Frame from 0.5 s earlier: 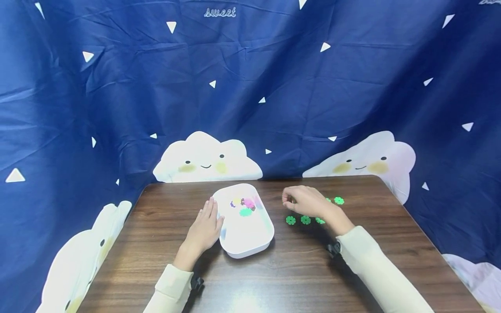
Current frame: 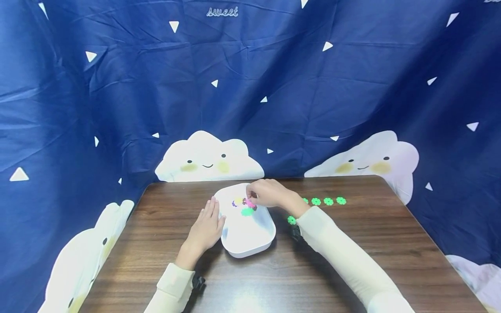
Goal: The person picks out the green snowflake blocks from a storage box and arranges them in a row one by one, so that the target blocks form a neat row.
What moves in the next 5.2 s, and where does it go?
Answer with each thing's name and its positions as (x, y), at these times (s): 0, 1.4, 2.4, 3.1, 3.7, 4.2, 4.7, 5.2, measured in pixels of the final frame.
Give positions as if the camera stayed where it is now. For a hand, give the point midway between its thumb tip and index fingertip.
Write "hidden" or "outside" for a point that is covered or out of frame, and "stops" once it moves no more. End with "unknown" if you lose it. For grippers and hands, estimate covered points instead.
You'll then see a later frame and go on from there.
green snowflake block: hidden hidden hidden (247, 201) (280, 196) (311, 201) (336, 210) (334, 218)
right hand: (257, 200) (251, 207) (245, 209) (251, 203) (284, 197) (316, 201) (341, 211) (340, 218)

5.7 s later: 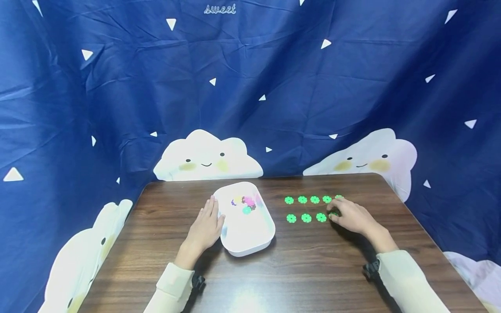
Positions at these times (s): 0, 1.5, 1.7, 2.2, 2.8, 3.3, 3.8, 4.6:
green snowflake block: (247, 210) (247, 210) (247, 210) (247, 210) hidden hidden (247, 200) hidden
right hand: (334, 212) (251, 203) (251, 204) (252, 205) (252, 208) (250, 208) (253, 201) unknown

